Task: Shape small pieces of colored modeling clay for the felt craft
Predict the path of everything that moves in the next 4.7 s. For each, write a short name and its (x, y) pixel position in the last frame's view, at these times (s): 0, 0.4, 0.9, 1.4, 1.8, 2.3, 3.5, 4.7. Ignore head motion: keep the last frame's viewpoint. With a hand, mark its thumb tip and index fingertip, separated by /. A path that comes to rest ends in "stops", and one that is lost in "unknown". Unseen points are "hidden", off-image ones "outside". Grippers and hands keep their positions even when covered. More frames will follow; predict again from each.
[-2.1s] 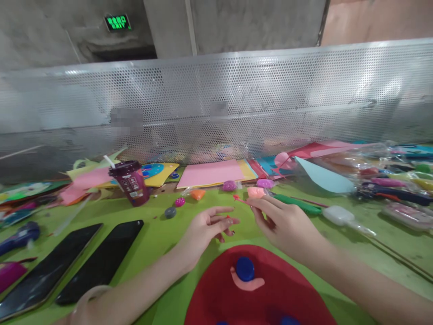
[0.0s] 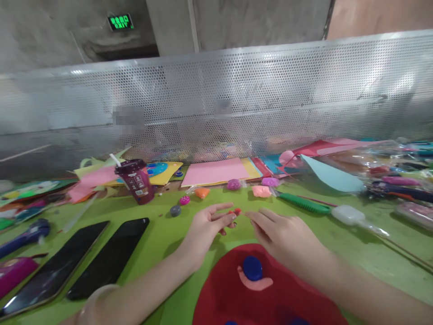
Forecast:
thin pink sculpting tool: (256, 224) (257, 226) (258, 224) (244, 219) hidden hidden (255, 237) (244, 228)
left hand: (237, 214)/(234, 205) (235, 213)/(231, 206) (235, 213)/(231, 205) (239, 219)/(233, 204) (240, 220)/(234, 208) (238, 215)/(230, 211) (237, 213)/(235, 209) (240, 218)/(236, 217)
right hand: (260, 224)/(250, 224) (259, 224)/(247, 221) (261, 221)/(246, 216) (263, 234)/(251, 230) (274, 243)/(255, 237) (274, 233)/(254, 224) (249, 235)/(242, 240) (247, 240)/(249, 254)

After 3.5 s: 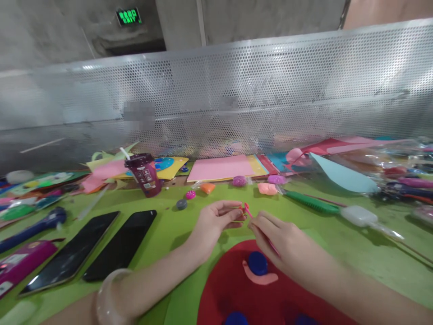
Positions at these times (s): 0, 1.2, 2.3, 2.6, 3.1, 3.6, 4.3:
thin pink sculpting tool: (262, 234) (251, 224) (251, 227) (253, 225) (250, 226) (251, 224) (272, 217)
left hand: (245, 210)/(242, 205) (248, 215)/(243, 213) (243, 208)/(240, 203) (245, 209)/(241, 202) (243, 207)/(239, 199) (245, 208)/(241, 202) (241, 215)/(241, 215)
right hand: (257, 231)/(250, 236) (255, 237)/(256, 250) (260, 237)/(255, 258) (258, 236)/(254, 256) (260, 238)/(257, 256) (263, 240)/(255, 250) (263, 211)/(255, 209)

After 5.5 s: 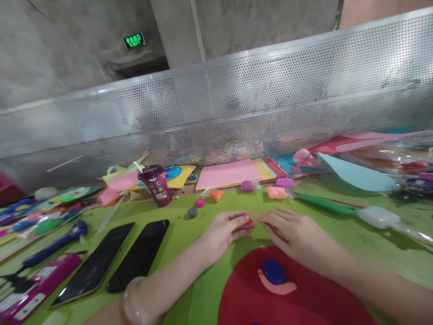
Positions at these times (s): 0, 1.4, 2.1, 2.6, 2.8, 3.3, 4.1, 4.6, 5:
small red clay piece: (250, 222) (261, 226) (278, 206) (273, 211) (272, 213) (267, 218) (263, 224) (260, 224) hidden
thin pink sculpting tool: (277, 233) hidden (287, 228) stops
magenta strawberry-shaped mold: (200, 203) (200, 203) (200, 203) (200, 203) (201, 203) (200, 204) (242, 215) (255, 226) (259, 237)
left hand: (250, 217)/(251, 214) (255, 221)/(247, 205) (240, 214)/(243, 207) (198, 216)/(201, 204) (201, 210)/(202, 207) (202, 212)/(201, 200) (240, 210)/(244, 205) (253, 222)/(257, 213) (261, 236)/(253, 211)
right hand: (269, 225)/(261, 226) (265, 226)/(253, 222) (273, 207)/(277, 209) (272, 208)/(273, 213) (275, 210)/(266, 212) (267, 218)/(263, 220) (268, 228)/(263, 225) (268, 227)/(260, 228) (265, 227)/(259, 201)

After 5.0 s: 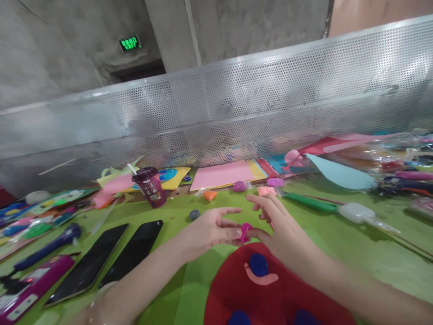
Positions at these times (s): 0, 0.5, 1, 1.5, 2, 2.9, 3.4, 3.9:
magenta strawberry-shaped mold: (245, 232) (186, 205) (188, 205) (188, 206) hidden hidden hidden (187, 207)
peach clay packet: (267, 190) (267, 190) (267, 190) (267, 190) (267, 190) (267, 190) (256, 199) (263, 196)
left hand: (246, 231)/(242, 209) (191, 204)/(188, 191) (189, 207)/(191, 199) (191, 204)/(193, 197) (196, 201)/(195, 189) (209, 205)/(207, 187) (212, 209)/(210, 191) (214, 212)/(214, 194)
right hand: (252, 223)/(245, 199) (260, 205)/(254, 196) (263, 204)/(256, 204) (260, 215)/(253, 220) (277, 188)/(279, 187) (269, 195)/(273, 191) (262, 199)/(262, 194) (261, 192)/(259, 189)

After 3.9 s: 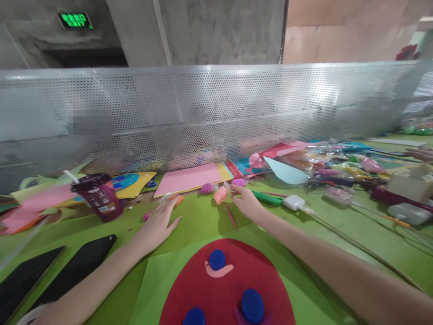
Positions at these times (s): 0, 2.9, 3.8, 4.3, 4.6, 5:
light pink clay in clear wrapper: hidden (245, 172) (199, 214) (206, 220) (201, 222) (198, 230)
left hand: (179, 215)/(179, 197) (184, 194)/(185, 190) (187, 215)/(193, 195) (198, 221)/(201, 195) (199, 229)/(202, 196) (205, 240)/(203, 199)
right hand: (223, 191)/(223, 188) (254, 172)/(248, 156) (214, 219)/(194, 193) (208, 223)/(209, 224) (211, 228)/(209, 236) (208, 226)/(206, 240)

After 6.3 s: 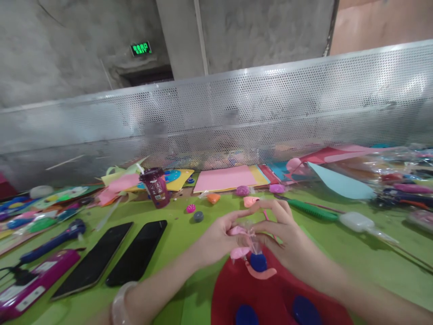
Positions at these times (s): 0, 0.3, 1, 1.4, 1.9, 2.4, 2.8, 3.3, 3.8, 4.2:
light pink clay in clear wrapper: (242, 243) (242, 244) (245, 242) (243, 238) (246, 241) (241, 236) (244, 240) (240, 235) (235, 229) (237, 231)
small light pink clay piece: hidden hidden hidden (261, 221) (261, 232) (269, 207) (260, 230) (266, 211) (264, 223) (260, 230)
left hand: (256, 241)/(255, 211) (259, 246)/(256, 211) (262, 246)/(255, 211) (255, 235)/(253, 209) (260, 240)/(256, 213) (252, 233)/(249, 209) (255, 237)/(251, 208) (253, 231)/(247, 204) (250, 224)/(241, 199) (254, 228)/(235, 196)
right hand: (258, 228)/(247, 238) (259, 229)/(249, 243) (258, 230)/(250, 240) (262, 220)/(253, 225) (264, 225)/(253, 234) (268, 207)/(263, 211) (254, 232)/(245, 231) (264, 209)/(260, 212) (262, 223)/(244, 213) (255, 230)/(240, 214)

